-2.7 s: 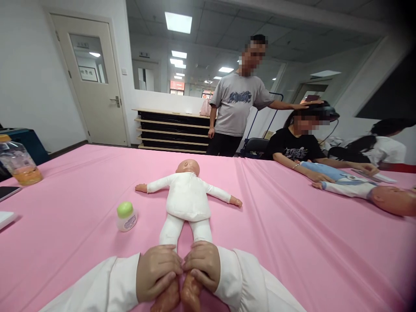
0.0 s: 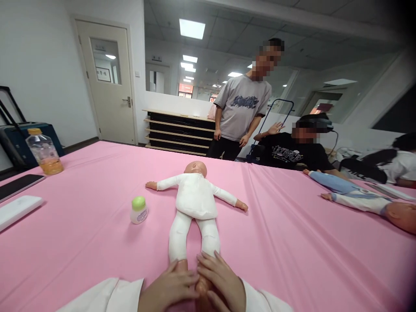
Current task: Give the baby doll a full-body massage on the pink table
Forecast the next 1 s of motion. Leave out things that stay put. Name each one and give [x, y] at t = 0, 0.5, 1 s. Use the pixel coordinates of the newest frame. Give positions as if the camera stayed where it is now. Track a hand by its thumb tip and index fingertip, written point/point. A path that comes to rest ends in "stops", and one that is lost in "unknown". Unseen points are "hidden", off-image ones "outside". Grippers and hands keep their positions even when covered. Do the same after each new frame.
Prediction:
left hand: outside/[205, 302] [173, 243]/[178, 245] [179, 181]/[184, 185]
right hand: [207, 294]/[196, 266] [233, 287]/[219, 284] [229, 294]/[222, 277]

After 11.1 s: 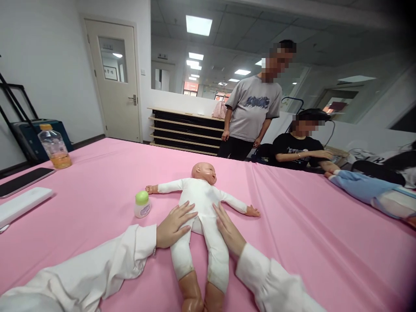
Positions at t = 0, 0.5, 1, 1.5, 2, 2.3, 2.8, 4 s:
right hand: [215, 217]/[212, 204] [210, 210]/[204, 200] [210, 209]/[204, 200] [211, 210]/[204, 200] [207, 209]/[204, 200] [212, 209]/[204, 199] [207, 209]/[204, 201] unknown

